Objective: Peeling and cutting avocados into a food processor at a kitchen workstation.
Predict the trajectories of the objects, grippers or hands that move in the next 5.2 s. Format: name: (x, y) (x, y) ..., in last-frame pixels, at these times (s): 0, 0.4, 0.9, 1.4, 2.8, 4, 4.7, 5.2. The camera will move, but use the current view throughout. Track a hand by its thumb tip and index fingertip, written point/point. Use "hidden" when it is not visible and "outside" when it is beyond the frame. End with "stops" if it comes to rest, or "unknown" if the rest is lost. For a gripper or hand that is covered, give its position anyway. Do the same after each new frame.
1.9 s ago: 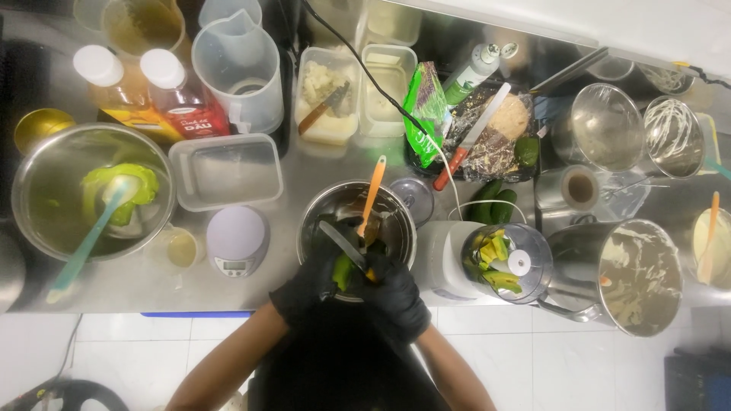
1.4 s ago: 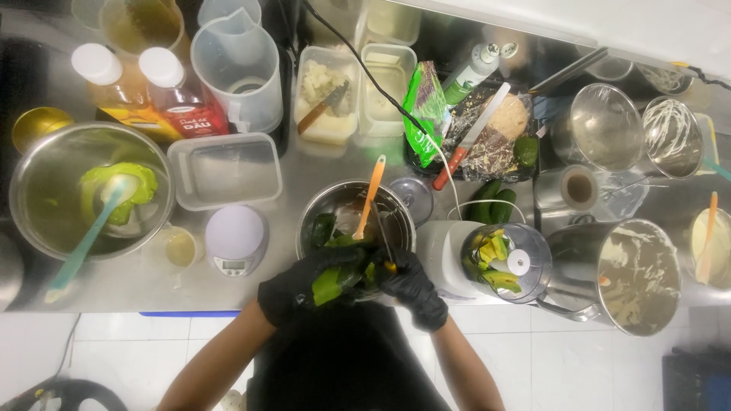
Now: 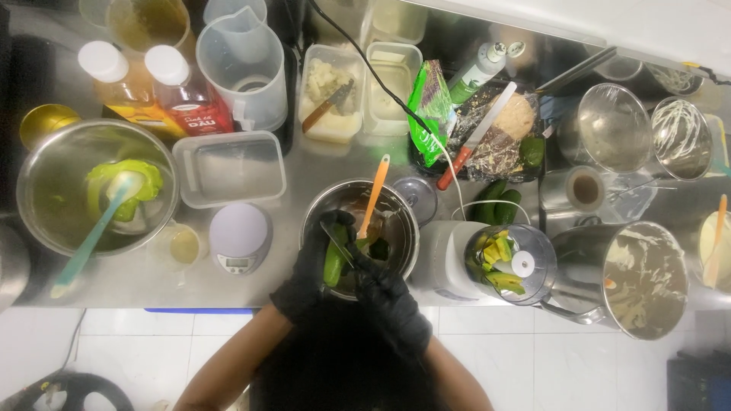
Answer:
yellow-handled knife: (347, 257) (388, 247) (340, 261) (351, 250) (354, 254) (363, 245) (379, 252) (369, 240)
peeled light green avocado piece: (335, 259) (330, 265) (337, 258) (336, 262) (345, 266) (341, 268) (335, 249) (342, 243)
left hand: (323, 222)/(346, 221) (321, 218)/(346, 220) (324, 221)/(348, 218) (328, 227)/(347, 225) (340, 236)/(356, 236) (352, 249)/(361, 220) (335, 232)/(347, 219) (353, 245)/(348, 219)
right hand: (362, 284)/(356, 260) (393, 269)/(387, 275) (375, 267)/(355, 255) (364, 271)/(357, 257) (371, 278)/(366, 258) (374, 267)/(370, 254) (383, 264)/(378, 249) (358, 263)/(359, 246)

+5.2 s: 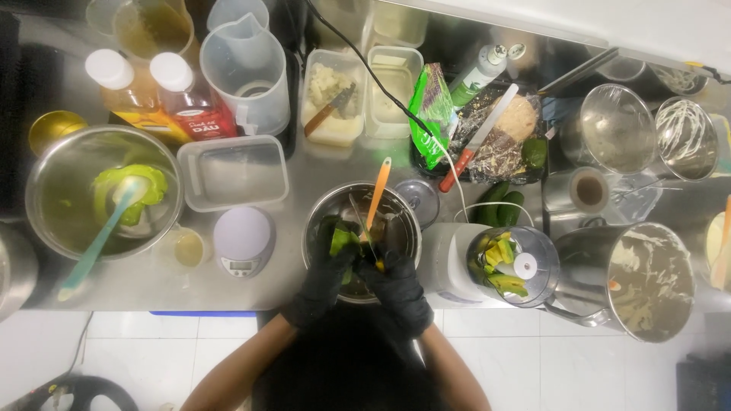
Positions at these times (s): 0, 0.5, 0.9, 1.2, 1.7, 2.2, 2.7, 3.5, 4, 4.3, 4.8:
yellow-handled knife: (370, 244) (365, 244) (382, 243) (382, 252) (384, 255) (375, 257) (391, 261) (412, 239) (428, 243) (399, 249) (362, 249)
peeled light green avocado piece: (343, 248) (342, 251) (346, 262) (348, 257) (349, 273) (350, 281) (353, 271) (356, 273) (350, 280) (347, 272) (351, 273)
left hand: (354, 249)/(349, 223) (351, 255)/(338, 220) (358, 250)/(370, 228) (358, 268)/(352, 215) (356, 279)/(367, 240) (355, 282)/(366, 251) (361, 268)/(369, 243) (363, 271)/(373, 246) (358, 284)/(372, 247) (360, 276)/(362, 246) (359, 277)/(365, 263)
right hand: (359, 267)/(360, 250) (357, 269)/(361, 253) (371, 269)/(373, 245) (374, 266)/(371, 250) (382, 281)/(372, 265) (388, 281)/(375, 269) (372, 286)/(375, 254) (395, 255)/(392, 254) (410, 248)/(405, 245) (390, 269)/(393, 239) (363, 268)/(365, 249)

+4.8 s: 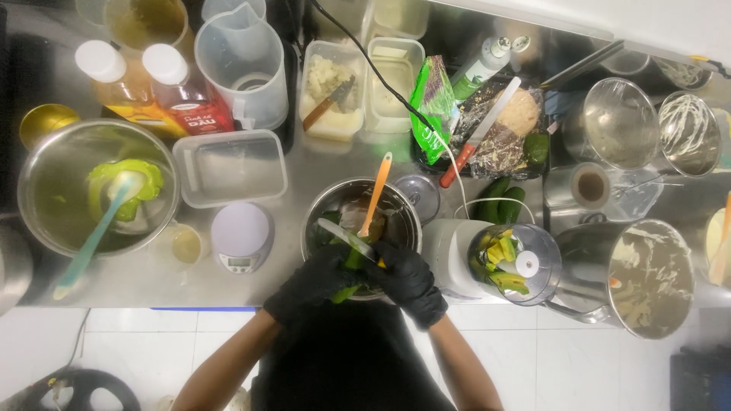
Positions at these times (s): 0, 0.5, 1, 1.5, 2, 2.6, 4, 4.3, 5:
yellow-handled knife: (362, 248) (402, 232) (411, 239) (396, 276) (522, 340) (510, 317) (532, 300) (528, 292) (543, 288)
peeled light green avocado piece: (351, 272) (349, 270) (339, 268) (370, 247) (494, 296) (484, 287) (532, 274) (540, 281) (531, 269)
left hand: (359, 277)/(365, 262) (359, 279)/(361, 248) (349, 266)/(358, 243) (353, 224)/(374, 215) (481, 267)/(506, 273) (492, 265)/(502, 277) (525, 270)/(537, 250) (541, 278)/(549, 258) (528, 262)/(539, 245)
right hand: (363, 267)/(365, 248) (386, 251)/(387, 241) (397, 258)/(397, 246) (415, 290)/(409, 273) (563, 365)/(549, 319) (526, 338)/(527, 288) (566, 323)/(547, 277) (537, 318)/(552, 270) (560, 300)/(544, 263)

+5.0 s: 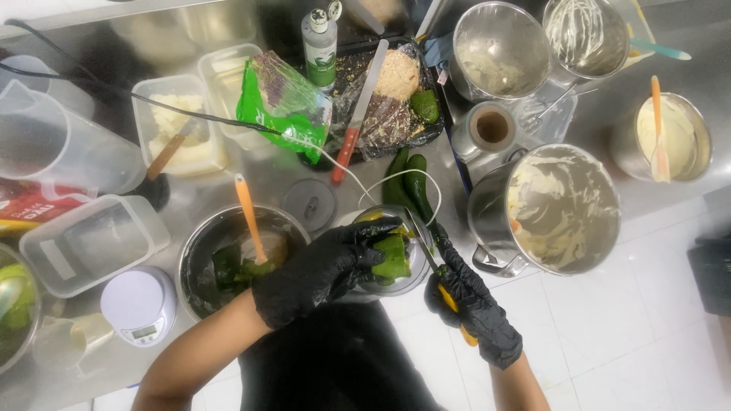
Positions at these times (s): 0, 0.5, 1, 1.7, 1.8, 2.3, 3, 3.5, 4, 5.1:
yellow-handled knife: (434, 266) (420, 270) (419, 262) (440, 302) (438, 300) (416, 278) (441, 278) (455, 267) (488, 199) (465, 71)
peeled light green avocado piece: (391, 257) (403, 241) (405, 238) hidden hidden hidden hidden hidden hidden hidden
dark green unpeeled avocado half: (424, 105) (424, 105) (424, 105) (424, 105) (424, 105) (424, 105) (424, 105) (424, 105) (424, 105) (435, 72)
left hand: (378, 253)/(400, 226) (391, 249)/(404, 224) (395, 248)/(401, 208) (371, 286)/(375, 262) (360, 281)/(362, 261) (360, 268)/(365, 248) (357, 246)/(334, 253) (363, 241)/(347, 235) (320, 272)/(325, 263) (251, 272)/(246, 252)
right hand: (448, 275)/(434, 237) (435, 296)/(430, 246) (434, 298)/(431, 245) (482, 312)/(450, 282) (484, 320)/(452, 294) (444, 278)/(439, 282) (470, 288)/(452, 284) (497, 273)/(470, 265) (478, 216)/(462, 184) (427, 89)/(446, 68)

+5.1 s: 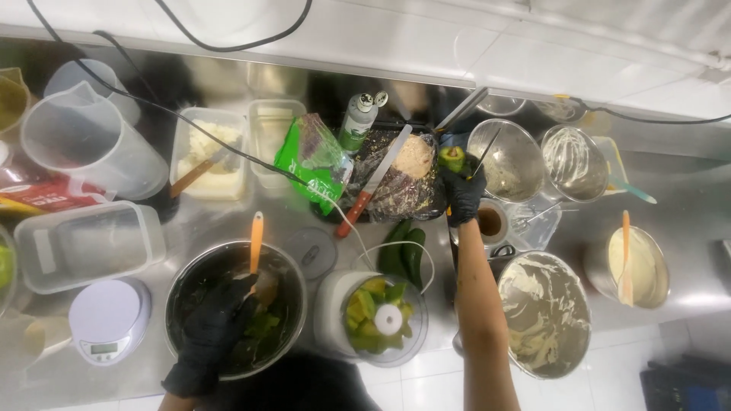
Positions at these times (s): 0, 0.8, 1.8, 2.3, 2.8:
yellow-handled knife: (477, 166) (326, 310) (280, 325) (278, 337) (275, 336)
dark green unpeeled avocado half: (452, 160) (241, 311) (238, 314) (231, 319) (230, 327)
left hand: (251, 303)/(253, 282) (252, 315)/(269, 297) (252, 312)/(259, 289) (233, 301)/(257, 292) (229, 291)/(261, 292)
right hand: (443, 171)/(462, 159) (314, 329)/(318, 314) (283, 342)/(292, 310) (273, 356)/(282, 314) (280, 354)/(277, 313)

